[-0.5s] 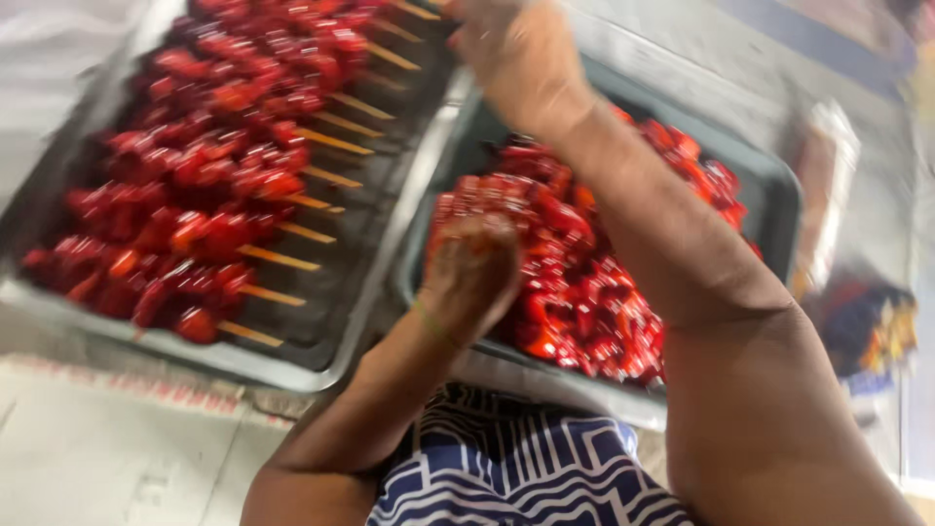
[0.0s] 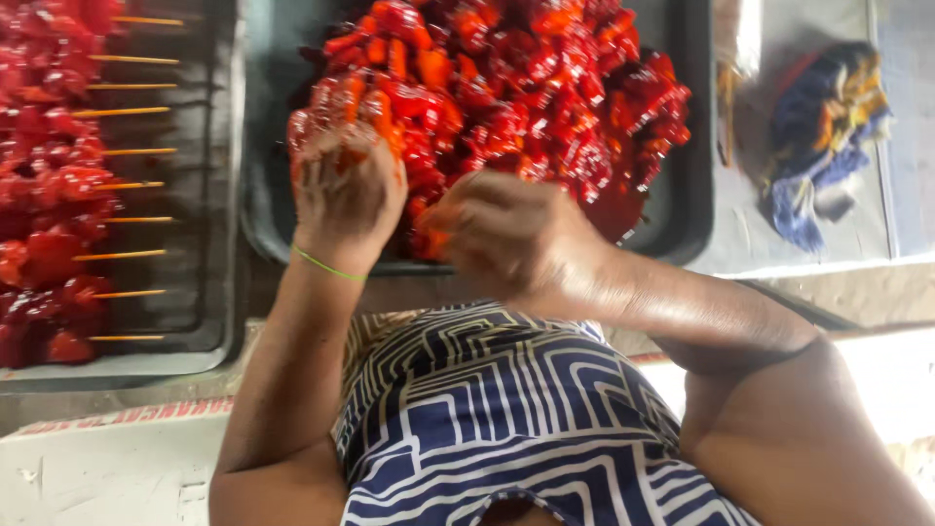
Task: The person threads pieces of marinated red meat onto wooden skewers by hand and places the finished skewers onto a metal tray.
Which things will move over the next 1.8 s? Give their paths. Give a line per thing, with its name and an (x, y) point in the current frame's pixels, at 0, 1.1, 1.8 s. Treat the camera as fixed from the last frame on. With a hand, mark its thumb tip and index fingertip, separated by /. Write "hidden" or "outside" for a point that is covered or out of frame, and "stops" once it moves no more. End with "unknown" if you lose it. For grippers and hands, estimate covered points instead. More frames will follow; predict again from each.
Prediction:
bare wooden skewer: hidden (750, 155) (625, 35)
left hand: (383, 134)/(373, 91) (508, 71)/(505, 67) (426, 29)/(427, 19)
right hand: (456, 243)/(444, 222) (786, 206)/(783, 205) (666, 118)/(657, 106)

